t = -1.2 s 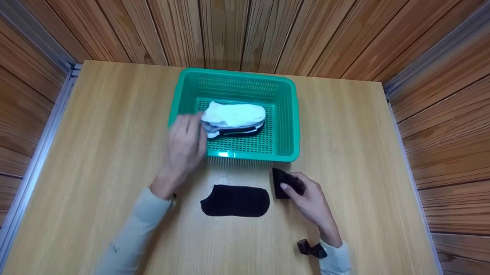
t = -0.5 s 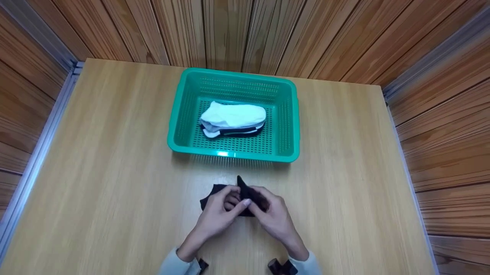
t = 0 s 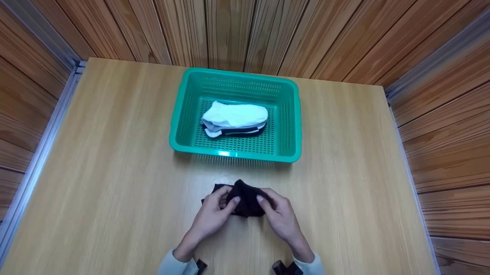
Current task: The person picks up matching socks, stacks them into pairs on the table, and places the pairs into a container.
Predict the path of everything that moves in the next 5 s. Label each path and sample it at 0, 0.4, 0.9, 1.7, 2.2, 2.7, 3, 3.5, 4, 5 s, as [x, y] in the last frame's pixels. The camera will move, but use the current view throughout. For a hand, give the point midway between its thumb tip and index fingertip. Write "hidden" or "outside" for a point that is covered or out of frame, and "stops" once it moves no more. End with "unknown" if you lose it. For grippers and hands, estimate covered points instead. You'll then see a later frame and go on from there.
black ankle sock: [247, 196] [247, 198] [243, 202] [242, 201] [239, 200] [239, 197] [236, 200] stops
left hand: [243, 198] [228, 194] [220, 192] [226, 211] [223, 195] [220, 185] [216, 190] [217, 196] [223, 197] [218, 201]
right hand: [257, 193] [277, 195] [277, 200] [268, 210] [271, 202] [269, 191] [264, 196] [264, 202] [267, 198] [267, 203]

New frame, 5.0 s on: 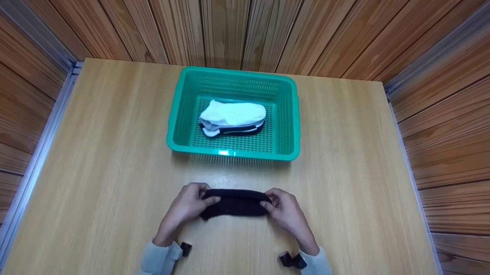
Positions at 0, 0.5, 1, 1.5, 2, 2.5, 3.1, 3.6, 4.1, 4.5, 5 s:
black ankle sock: [236, 202] [236, 199] [235, 200] [234, 198] [238, 186] [239, 163] [241, 132] [237, 113] [234, 109] [233, 111] [231, 113]
black ankle sock: [235, 208] [234, 205] [235, 206] [234, 204] [236, 193] [238, 170] [239, 139] [236, 120] [234, 114] stops
left hand: [217, 200] [217, 195] [216, 195] [213, 193] [213, 179] [214, 156] [216, 126] [215, 106] [212, 101] stops
right hand: [266, 201] [271, 196] [268, 197] [270, 196] [277, 185] [281, 162] [284, 130] [278, 109] [268, 103] [267, 108] [261, 112]

